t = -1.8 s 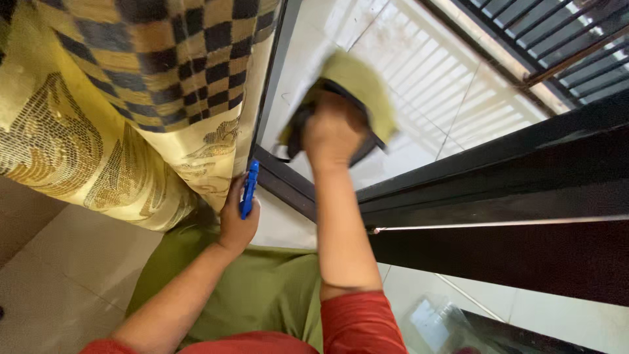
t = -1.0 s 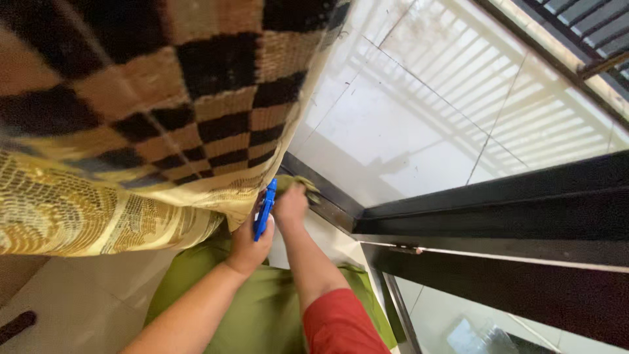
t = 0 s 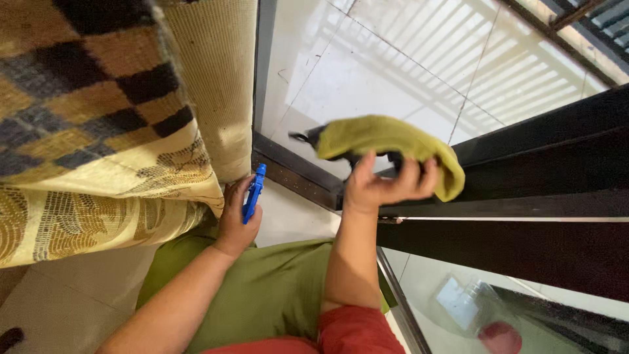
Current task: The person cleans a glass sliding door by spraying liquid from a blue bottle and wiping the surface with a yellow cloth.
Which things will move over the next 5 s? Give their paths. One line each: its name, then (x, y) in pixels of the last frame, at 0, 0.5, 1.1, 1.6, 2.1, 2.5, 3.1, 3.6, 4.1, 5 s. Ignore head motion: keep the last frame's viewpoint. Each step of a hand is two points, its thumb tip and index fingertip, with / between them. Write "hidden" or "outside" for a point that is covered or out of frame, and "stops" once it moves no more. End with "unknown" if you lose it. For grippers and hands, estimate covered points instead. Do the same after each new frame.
spray bottle with blue trigger head: (254, 198) (251, 194) (233, 193) (232, 193) (233, 188) (236, 189) (233, 194) (234, 193) (230, 189) (219, 197)
yellow cleaning cloth: (388, 148) (284, 161) (285, 170) (261, 150) (273, 159) (355, 173) (378, 172) (313, 169) (290, 38) (283, 178)
gold and red patterned curtain: (128, 123) (126, 114) (79, 100) (68, 98) (71, 100) (79, 120) (57, 117) (57, 107) (49, 100) (15, 96)
left hand: (255, 204)/(250, 176) (254, 202)/(246, 174) (238, 196)/(228, 171) (236, 198)/(228, 173) (237, 192)/(228, 168) (240, 196)/(228, 169) (236, 201)/(226, 173) (239, 200)/(229, 173) (236, 193)/(232, 188) (225, 201)/(212, 176)
right hand: (372, 157)/(398, 162) (295, 163)/(286, 156) (309, 169)/(305, 162) (275, 148)/(274, 138) (291, 159)/(288, 153) (352, 162)/(362, 166) (358, 157)/(369, 148) (302, 181)/(309, 169) (259, 59)/(270, 36) (284, 189)/(282, 184)

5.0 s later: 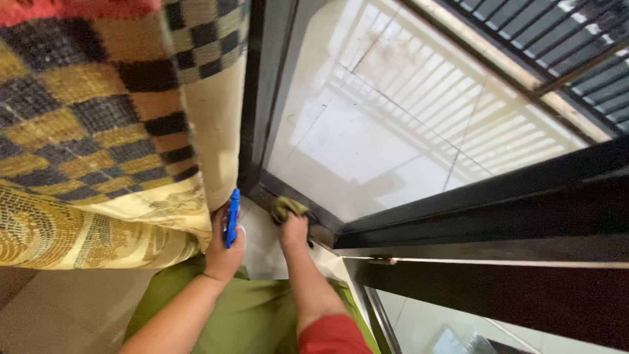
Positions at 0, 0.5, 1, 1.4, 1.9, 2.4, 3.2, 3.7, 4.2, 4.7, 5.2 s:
spray bottle with blue trigger head: (234, 222) (260, 237) (270, 249) (276, 251) (271, 249) (252, 245) (247, 243) (263, 249) (272, 247) (313, 275) (346, 334)
yellow cleaning cloth: (290, 209) (452, 179) (373, 203) (390, 192) (492, 85) (377, 200) (373, 190) (523, 118) (436, 114) (356, 221) (482, 296)
gold and red patterned curtain: (123, 133) (147, 129) stops
left hand: (239, 226)/(229, 203) (263, 240)/(259, 215) (273, 251)/(271, 225) (279, 252)/(277, 226) (273, 250)/(270, 223) (257, 244)/(247, 219) (252, 242)/(243, 217) (268, 250)/(264, 221) (277, 248)/(275, 220) (313, 278)/(324, 251) (349, 324)/(363, 297)
right hand: (290, 219)/(288, 214) (409, 189)/(446, 180) (347, 196)/(369, 183) (355, 188)/(383, 175) (397, 106)/(463, 73) (352, 192)/(367, 178) (342, 187)/(361, 169) (444, 114)/(542, 115) (379, 133)/(433, 103) (358, 237)/(364, 220) (451, 301)/(482, 291)

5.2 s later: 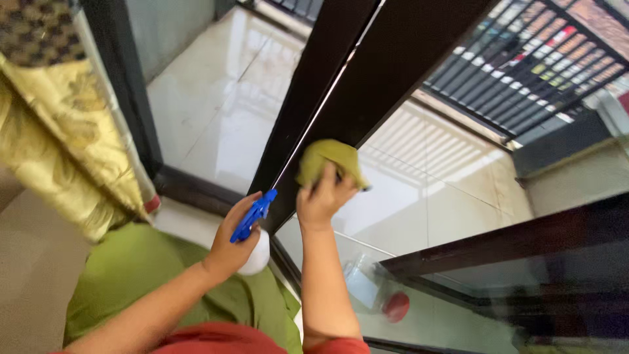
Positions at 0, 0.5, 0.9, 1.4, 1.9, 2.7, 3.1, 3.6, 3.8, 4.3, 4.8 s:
spray bottle with blue trigger head: (253, 230) (234, 234) (258, 225) (292, 241) (235, 208) (208, 194) (265, 242) (229, 281) (234, 310) (248, 239) (193, 138)
yellow cleaning cloth: (330, 163) (315, 146) (304, 187) (368, 248) (288, 166) (303, 139) (318, 177) (384, 48) (329, 64) (317, 119) (342, 45)
left hand: (256, 225)/(259, 197) (238, 236)/(232, 210) (261, 230)/(264, 204) (295, 242)/(302, 217) (241, 214)/(234, 188) (215, 202)/(203, 172) (265, 245)/(255, 223) (230, 285)/(220, 264) (230, 303)/(218, 279) (257, 240)/(236, 197) (216, 133)/(186, 97)
right hand: (316, 177)/(325, 156) (304, 165)/(304, 144) (303, 196)/(299, 182) (351, 236)/(356, 229) (285, 176)/(285, 163) (288, 148)/(292, 130) (304, 181)/(302, 167) (333, 74)/(346, 49) (309, 97)/(314, 76) (319, 139)/(313, 125) (331, 78)/(331, 28)

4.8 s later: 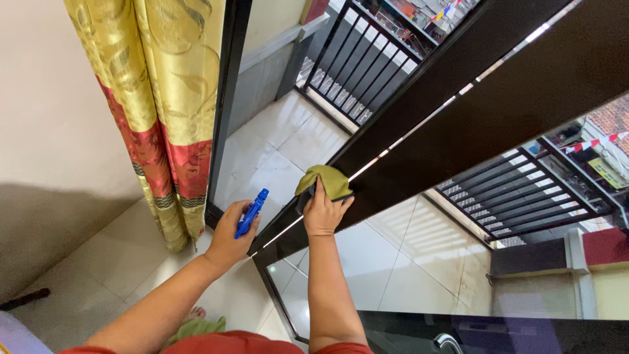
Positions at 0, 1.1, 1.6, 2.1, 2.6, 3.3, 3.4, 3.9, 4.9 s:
spray bottle with blue trigger head: (251, 217) (236, 157) (224, 131) (251, 152) (236, 98) (259, 108) (266, 108) (278, 104) (296, 110)
yellow cleaning cloth: (324, 184) (327, 181) (326, 182) (324, 179) (324, 180) (323, 176) (323, 176) (328, 173) (336, 192)
left hand: (259, 217)/(254, 203) (242, 157)/(238, 145) (234, 126)/(227, 114) (259, 151)/(257, 138) (250, 98)/(240, 79) (271, 108)/(261, 85) (280, 104)/(268, 82) (291, 105)/(280, 83) (301, 116)/(300, 93)
right hand: (316, 195)/(321, 177) (310, 178)/(322, 167) (312, 178)/(322, 168) (309, 179)/(320, 166) (307, 180)/(319, 167) (307, 177)/(317, 164) (308, 177)/(318, 163) (318, 180)/(326, 164) (326, 201)/(339, 186)

